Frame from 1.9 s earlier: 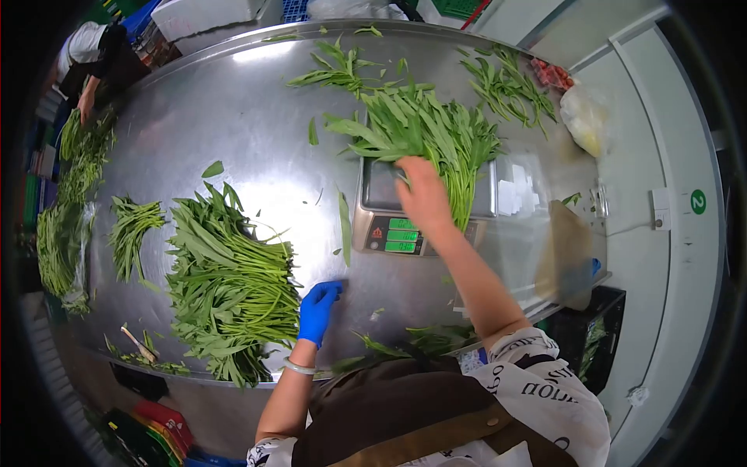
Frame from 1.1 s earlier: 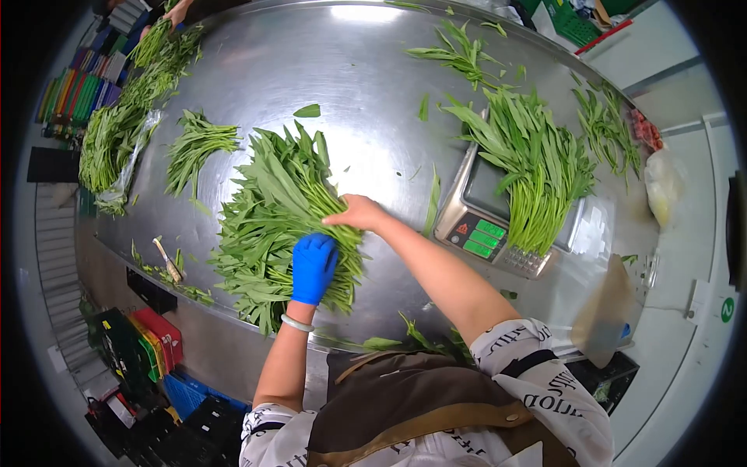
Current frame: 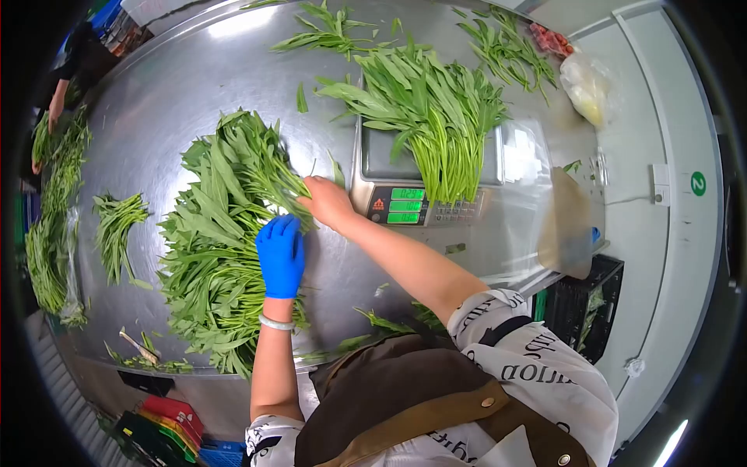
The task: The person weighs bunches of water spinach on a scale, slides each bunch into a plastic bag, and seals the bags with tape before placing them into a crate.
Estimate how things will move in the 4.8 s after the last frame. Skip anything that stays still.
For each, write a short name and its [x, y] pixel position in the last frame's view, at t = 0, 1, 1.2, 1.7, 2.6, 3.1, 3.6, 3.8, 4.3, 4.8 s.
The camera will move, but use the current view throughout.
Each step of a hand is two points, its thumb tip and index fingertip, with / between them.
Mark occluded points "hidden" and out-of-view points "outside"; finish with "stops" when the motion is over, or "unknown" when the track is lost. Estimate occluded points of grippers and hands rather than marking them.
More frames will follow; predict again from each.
handful of water spinach: [263, 161] [325, 42] [554, 34] hidden hidden hidden hidden hidden hidden hidden
translucent tan wrapping sheet: [566, 224] [566, 224] [566, 224] [566, 224] [562, 214] hidden hidden hidden [526, 221] [526, 221]
left hand: [297, 236]/[298, 221] [311, 219]/[308, 201] [311, 219]/[310, 201] [380, 273]/[381, 253] [429, 307]/[425, 291] [385, 328]/[377, 323] unknown
right hand: [303, 196]/[311, 185] [398, 133]/[388, 122] [504, 139]/[499, 124] [508, 217]/[522, 199] [551, 245]/[553, 242] [470, 152]/[472, 144] unknown

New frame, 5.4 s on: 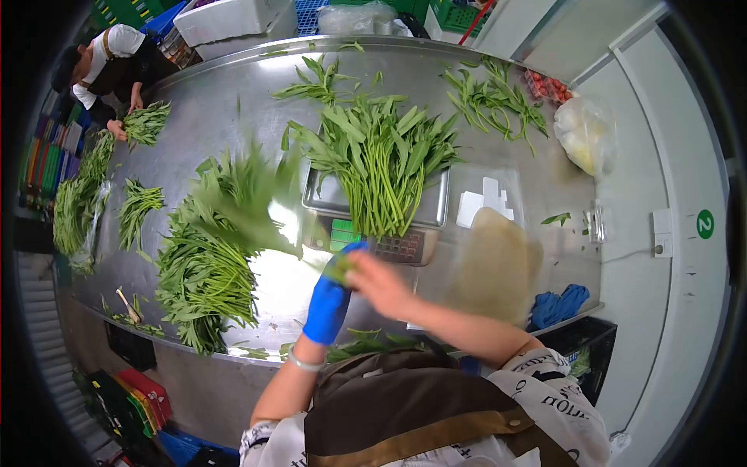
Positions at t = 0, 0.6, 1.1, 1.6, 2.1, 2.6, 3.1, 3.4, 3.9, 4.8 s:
large bunch of water spinach: [379, 161] [379, 161] [379, 161] [418, 151] [499, 263] [494, 267] [518, 277] [504, 308] [496, 316] [520, 379]
few stalks of water spinach: [263, 216] [239, 248] hidden hidden hidden hidden hidden hidden hidden hidden
translucent tan wrapping sheet: [495, 271] [495, 271] [495, 271] [495, 271] [495, 271] [494, 309] [510, 310] [487, 320] [482, 318] [518, 365]
clear plastic bag with blue label: [449, 257] [449, 257] [449, 257] [449, 257] [449, 257] [449, 257] [449, 257] [449, 257] [449, 257] [493, 266]
left hand: [340, 279]/[352, 254] [274, 257]/[285, 255] [290, 233]/[299, 230] [420, 166]/[416, 167] [498, 283]/[487, 280] [444, 284]/[445, 276] [485, 287]/[486, 277] [469, 312]/[479, 296] [454, 332]/[469, 311] [476, 302]/[476, 299]
right hand: [353, 270]/[346, 264] [355, 324]/[355, 317] [433, 204]/[434, 202] [430, 187]/[447, 175] [496, 295]/[498, 290] [531, 315]/[532, 308] [521, 321]/[523, 319] [475, 323]/[479, 318] [476, 341]/[477, 313] [533, 385]/[521, 363]

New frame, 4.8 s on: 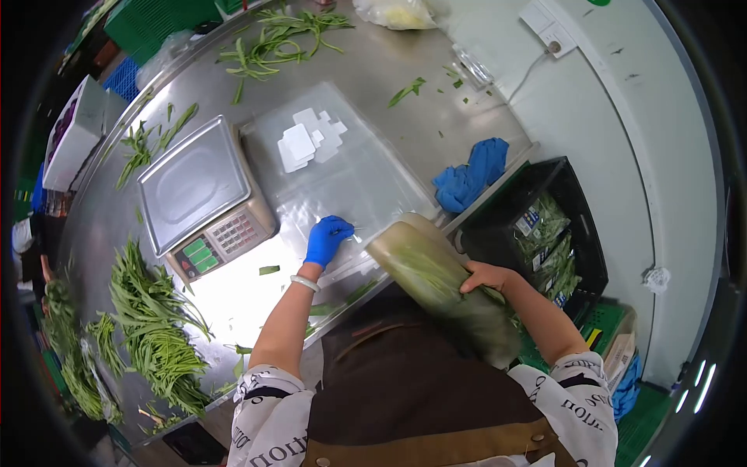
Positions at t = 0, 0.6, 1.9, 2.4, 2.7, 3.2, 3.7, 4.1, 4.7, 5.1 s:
large bunch of water spinach: [449, 290] [433, 297] [343, 253] [368, 269] [382, 246] [369, 280] [361, 242] [362, 276] [367, 285] [366, 282]
translucent tan wrapping sheet: [434, 276] [418, 288] [329, 221] [383, 268] [402, 215] [401, 37] [400, 148] stops
clear plastic bag with blue label: [338, 187] [387, 212] [330, 242] [361, 298] [358, 282] [376, 309] [360, 238] [375, 297] stops
left hand: [347, 233]/[347, 230] [388, 215]/[387, 211] [296, 293]/[303, 278] [299, 322]/[334, 330] [325, 301]/[356, 324] [310, 314]/[349, 336] [237, 322]/[273, 296] [373, 358]/[382, 357] [373, 367]/[379, 362] [370, 366]/[376, 362]
right hand: [462, 293]/[442, 269] [419, 255]/[406, 262] [403, 235]/[415, 234] [451, 271]/[469, 270] [395, 359]/[418, 356] [527, 194]/[524, 178] [461, 239]/[452, 234] [439, 316]/[433, 312] [398, 385]/[396, 380] [390, 382]/[389, 376]

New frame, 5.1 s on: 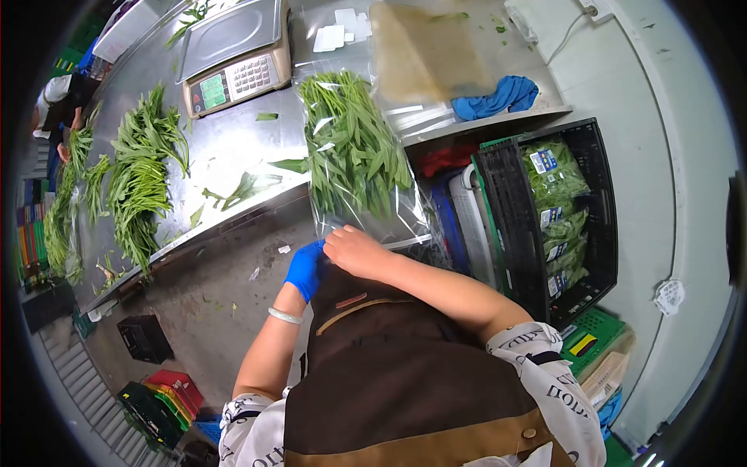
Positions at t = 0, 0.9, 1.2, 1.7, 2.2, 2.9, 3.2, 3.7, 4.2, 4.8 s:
large bunch of water spinach: [353, 142] [348, 140] [347, 146] [345, 143] [319, 117] [245, 32] [241, 38] [240, 31] [468, 67] [563, 206]
clear plastic bag with blue label: [356, 158] [348, 140] [347, 146] [345, 141] [319, 117] [245, 32] [241, 38] [240, 31] [468, 67] [563, 206]
left hand: [323, 245]/[331, 243] [300, 211]/[305, 205] [300, 184]/[305, 201] [301, 183]/[299, 186] [286, 156]/[277, 119] [220, 52]/[236, 51] [240, 112]/[258, 120] [258, 46]/[266, 47] [404, 118]/[414, 102] [472, 149]/[474, 149]
right hand: [335, 263]/[337, 255] [408, 184]/[411, 186] [410, 162]/[412, 170] [401, 134]/[409, 122] [361, 113]/[342, 102] [331, 75]/[330, 69] [313, 137]/[314, 128] [324, 163]/[325, 153] [480, 115]/[476, 105] [549, 231]/[545, 234]

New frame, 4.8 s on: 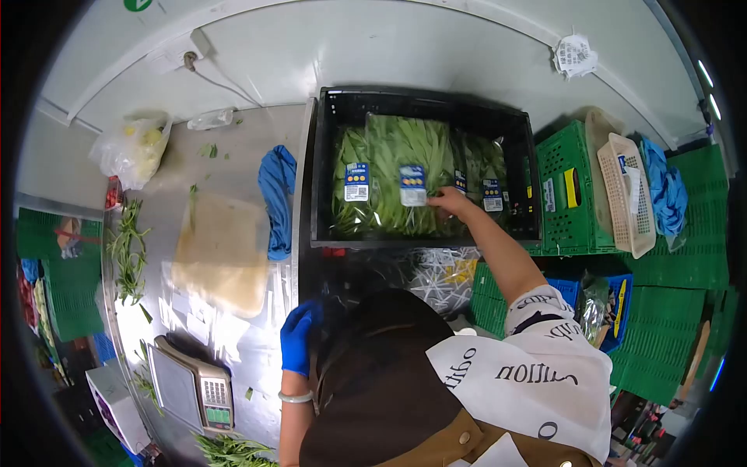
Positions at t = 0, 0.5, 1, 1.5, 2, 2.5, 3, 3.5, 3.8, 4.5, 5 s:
large bunch of water spinach: [409, 173] [407, 167] [330, 231] hidden hidden hidden hidden hidden hidden hidden hidden
clear plastic bag with blue label: [409, 173] [407, 167] [330, 231] hidden hidden hidden hidden hidden hidden hidden hidden
leafy bunch of water spinach: hidden hidden hidden outside outside [220, 465] outside outside [210, 461] outside [212, 465]
left hand: [306, 317]/[309, 303] [301, 343]/[304, 334] [302, 395]/[305, 389] [290, 460]/[288, 457] [260, 454]/[258, 452] outside outside outside outside/[241, 466] [243, 466]/[244, 460] [239, 461]/[235, 457]
right hand: [429, 199]/[432, 198] [379, 207]/[382, 167] [289, 279]/[268, 269] [268, 439]/[267, 433] [251, 456]/[254, 451] [214, 448]/[213, 442] outside [230, 457]/[226, 453] [230, 452]/[227, 448] [240, 464]/[236, 460] [232, 455]/[233, 451]

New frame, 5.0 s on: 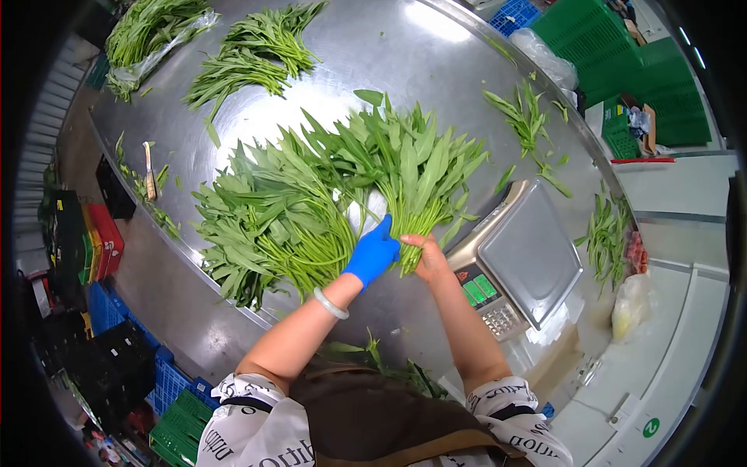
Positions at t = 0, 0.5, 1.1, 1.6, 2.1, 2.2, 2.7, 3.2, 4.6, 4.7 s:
leafy bunch of water spinach: [414, 181] [425, 187] [437, 229] [446, 286] [438, 329] [439, 330] [453, 404] [508, 371] [519, 415] [511, 416]
left hand: [388, 245]/[385, 217] [392, 223]/[396, 214] [404, 301]/[411, 293] [400, 348]/[410, 340] [401, 373]/[412, 360] [402, 377]/[410, 363] [394, 422]/[405, 404] outside outside/[466, 463] outside/[460, 462]
right hand: [403, 239]/[397, 225] [428, 242]/[411, 226] [447, 321]/[436, 285] [434, 357]/[434, 328] [422, 381]/[421, 354] [421, 384]/[421, 357] [417, 423]/[420, 399] [453, 397]/[462, 379] [449, 403]/[459, 390] [445, 402]/[456, 388]

